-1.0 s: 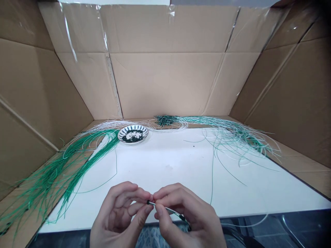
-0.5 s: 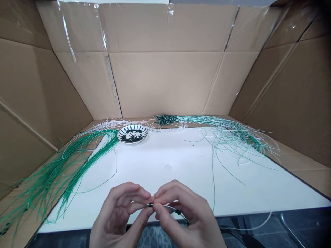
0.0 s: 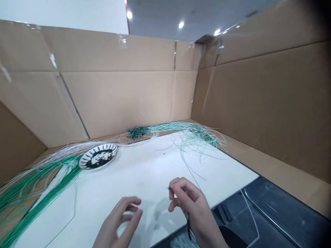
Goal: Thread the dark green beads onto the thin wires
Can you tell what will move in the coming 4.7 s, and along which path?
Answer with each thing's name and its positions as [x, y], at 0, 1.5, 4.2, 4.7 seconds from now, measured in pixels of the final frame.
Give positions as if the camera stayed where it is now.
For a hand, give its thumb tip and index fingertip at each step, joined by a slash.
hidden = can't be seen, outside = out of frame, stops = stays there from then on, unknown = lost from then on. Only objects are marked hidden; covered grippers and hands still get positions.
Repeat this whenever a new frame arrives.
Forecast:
thin green wire strung with dark green beads: [189, 227] [129, 246] [121, 232] [111, 218]
right hand: [171, 186]/[170, 198] [111, 237]/[96, 247] [137, 218]/[132, 210] [178, 196]/[179, 198]

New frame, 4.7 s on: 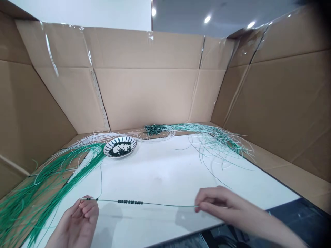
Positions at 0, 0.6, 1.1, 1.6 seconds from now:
thin green wire strung with dark green beads: [136, 203] [158, 180] stops
left hand: [84, 203]/[74, 203] [123, 196]/[122, 203] [148, 187]/[148, 181] [150, 181]/[154, 187]
right hand: [204, 196]/[202, 199] [212, 144]/[215, 148] [168, 174]/[163, 175] [167, 173]/[167, 175]

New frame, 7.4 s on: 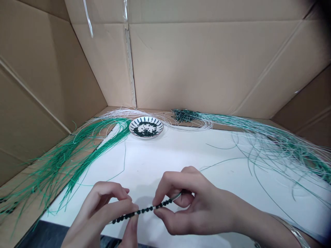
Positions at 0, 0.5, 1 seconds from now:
right hand: [160, 214]/[160, 213] [160, 214]/[160, 206] [157, 210]/[160, 205]

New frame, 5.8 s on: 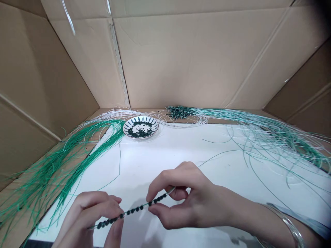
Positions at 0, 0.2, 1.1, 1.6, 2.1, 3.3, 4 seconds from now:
thin green wire strung with dark green beads: [137, 209] [137, 209] [138, 208] [137, 209] [138, 209] [157, 194] [202, 180]
right hand: [152, 211]/[149, 209] [151, 212]/[148, 203] [149, 208]/[149, 204] [150, 208]/[149, 208] [149, 210]/[150, 207] [166, 195]/[169, 194] [168, 158]/[169, 161]

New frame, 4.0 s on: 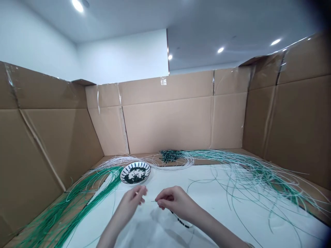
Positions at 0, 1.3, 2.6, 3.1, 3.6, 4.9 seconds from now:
thin green wire strung with dark green beads: [183, 223] [177, 189] [179, 198] [178, 197] [176, 194] [164, 207]
left hand: [147, 187]/[147, 194] [162, 188]/[161, 187] [166, 194]/[164, 191] [166, 191]/[164, 191] [165, 191]/[167, 194] [163, 212]/[167, 207]
right hand: [154, 200]/[155, 204] [165, 184]/[168, 191] [168, 198]/[168, 196] [166, 193]/[166, 195] [165, 191]/[165, 195] [171, 208]/[170, 210]

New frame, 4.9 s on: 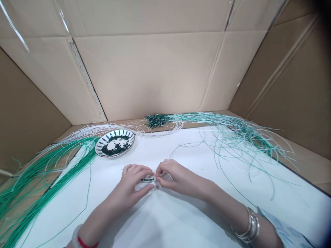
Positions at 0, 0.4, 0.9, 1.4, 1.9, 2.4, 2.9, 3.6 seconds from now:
thin green wire strung with dark green beads: [150, 179] [154, 174] [148, 170] [156, 169] [165, 174] [160, 182] [158, 183] [152, 172]
left hand: [150, 184]/[153, 178] [145, 176]/[148, 179] [133, 174]/[135, 176] [145, 174]/[145, 184] [150, 176]/[155, 182] [156, 186]/[152, 190] [155, 188]/[148, 195] [141, 175]/[135, 183]
right hand: [159, 179]/[158, 183] [163, 172]/[161, 177] [174, 164]/[174, 169] [155, 177]/[150, 169] [154, 178]/[152, 180] [154, 186]/[151, 189] [152, 189]/[148, 188] [163, 172]/[166, 171]

